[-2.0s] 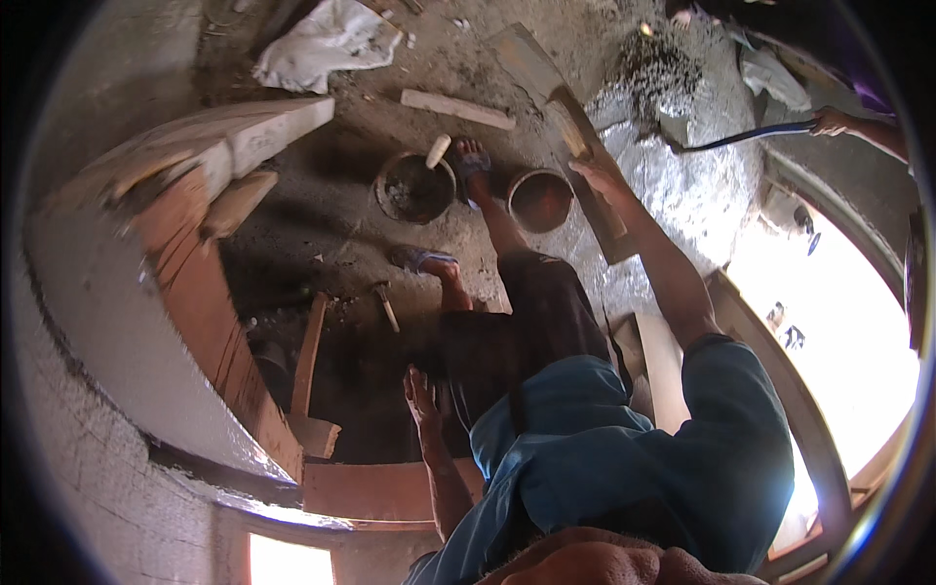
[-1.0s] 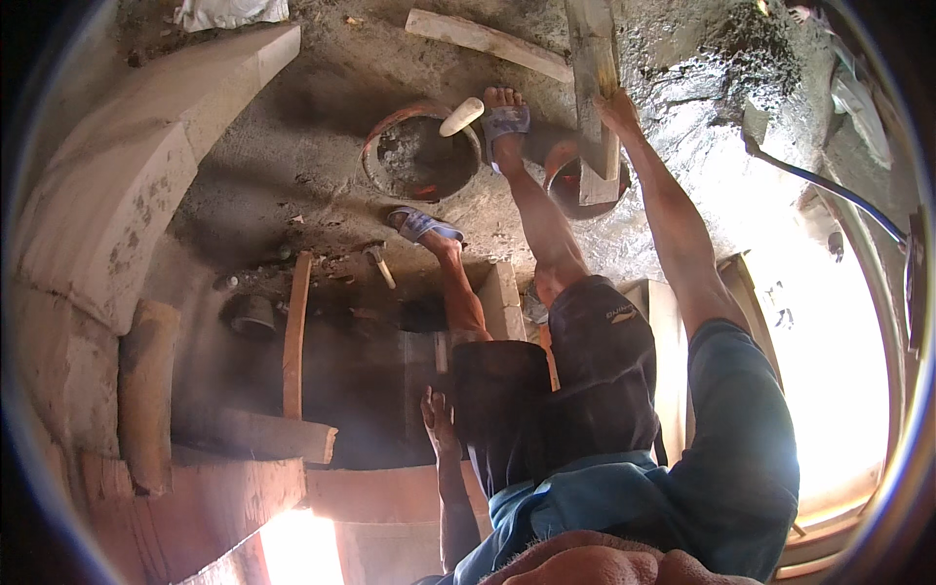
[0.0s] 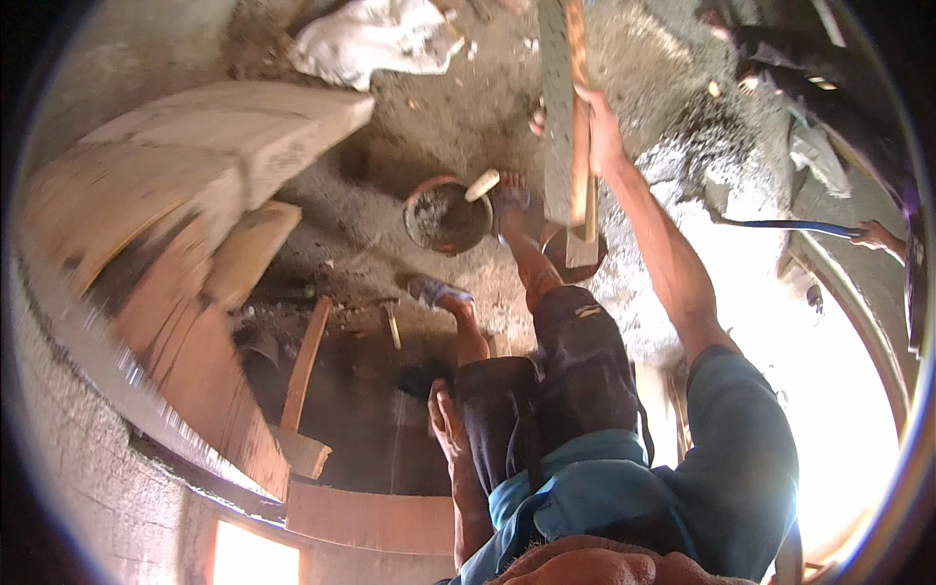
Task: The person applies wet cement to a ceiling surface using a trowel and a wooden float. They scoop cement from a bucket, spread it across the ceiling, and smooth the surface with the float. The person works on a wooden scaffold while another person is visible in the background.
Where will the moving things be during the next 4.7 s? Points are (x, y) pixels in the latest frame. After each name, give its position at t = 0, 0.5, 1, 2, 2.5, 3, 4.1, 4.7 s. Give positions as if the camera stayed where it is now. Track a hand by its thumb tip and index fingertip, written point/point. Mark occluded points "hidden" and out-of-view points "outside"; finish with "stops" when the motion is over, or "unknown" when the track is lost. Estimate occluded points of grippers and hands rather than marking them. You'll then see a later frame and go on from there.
cement-coated wooden plank: (563, 102) (357, 558) outside (218, 502) (254, 545) (353, 469) (383, 511) outside
metal trowel with pale handle: (472, 195) (472, 195) (472, 195) (472, 195) (472, 195) (472, 195) (445, 319) (261, 475)
left hand: (442, 397)/(439, 383) (347, 498)/(363, 469) (257, 550)/(250, 542) (344, 566)/(336, 544) (345, 558)/(322, 526) (375, 519)/(369, 504) (410, 517)/(392, 518) outside
right hand: (580, 90)/(546, 93) outside/(312, 540) outside (234, 513)/(224, 487) (287, 574)/(255, 538) (434, 410)/(441, 384) (487, 360)/(510, 326) (286, 505)/(296, 492)

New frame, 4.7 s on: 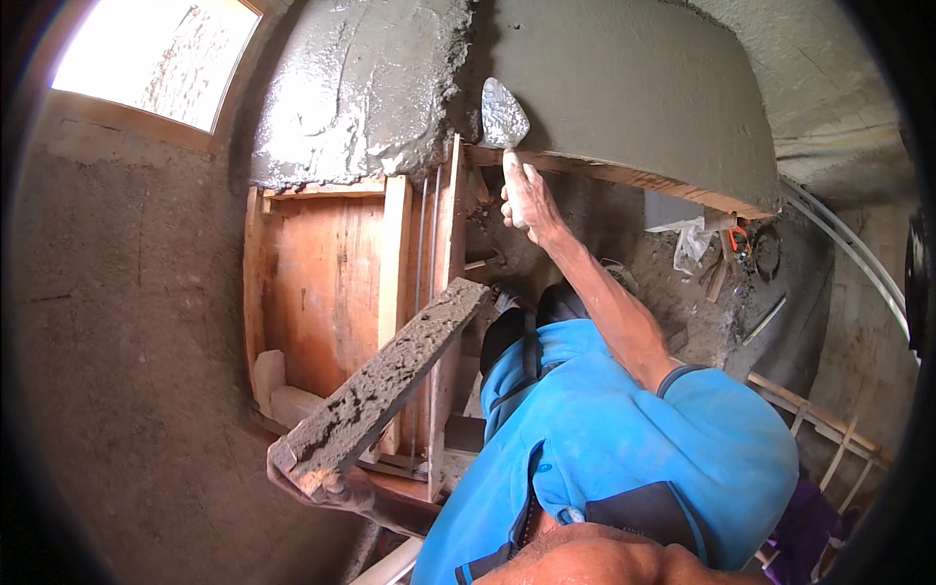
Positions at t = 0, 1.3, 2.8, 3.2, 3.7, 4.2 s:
cement-coated wooden plank: (388, 380) (396, 360) (400, 359) (403, 350) (421, 322) (427, 333)
metal trowel with pale handle: (506, 135) (411, 89) (483, 111) (472, 93) (519, 43) (507, 76)
left hand: (320, 477)/(273, 444) (285, 447)/(258, 404) (283, 459)/(258, 407) (274, 448)/(254, 403) (277, 440)/(259, 401) (284, 462)/(263, 421)
right hand: (510, 164)/(510, 181) (407, 116)/(414, 124) (495, 125)/(488, 141) (464, 120)/(461, 132) (509, 72)/(512, 82) (502, 91)/(505, 105)

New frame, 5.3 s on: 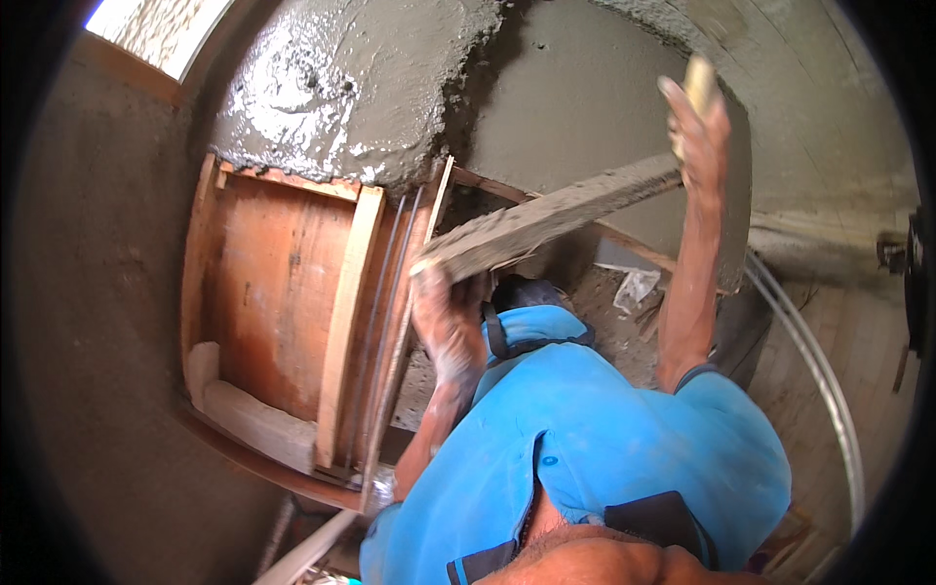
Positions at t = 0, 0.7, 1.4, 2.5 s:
cement-coated wooden plank: (553, 216) (522, 113) (489, 107) (485, 100)
metal trowel with pale handle: (699, 80) (561, 47) (520, 30) (516, 24)
left hand: (431, 272)/(431, 246) (468, 181)/(465, 176) (473, 173)/(479, 182) (475, 157)/(464, 169)
right hand: (667, 84)/(681, 94) (544, 85)/(555, 84) (503, 69)/(511, 63) (497, 60)/(507, 58)

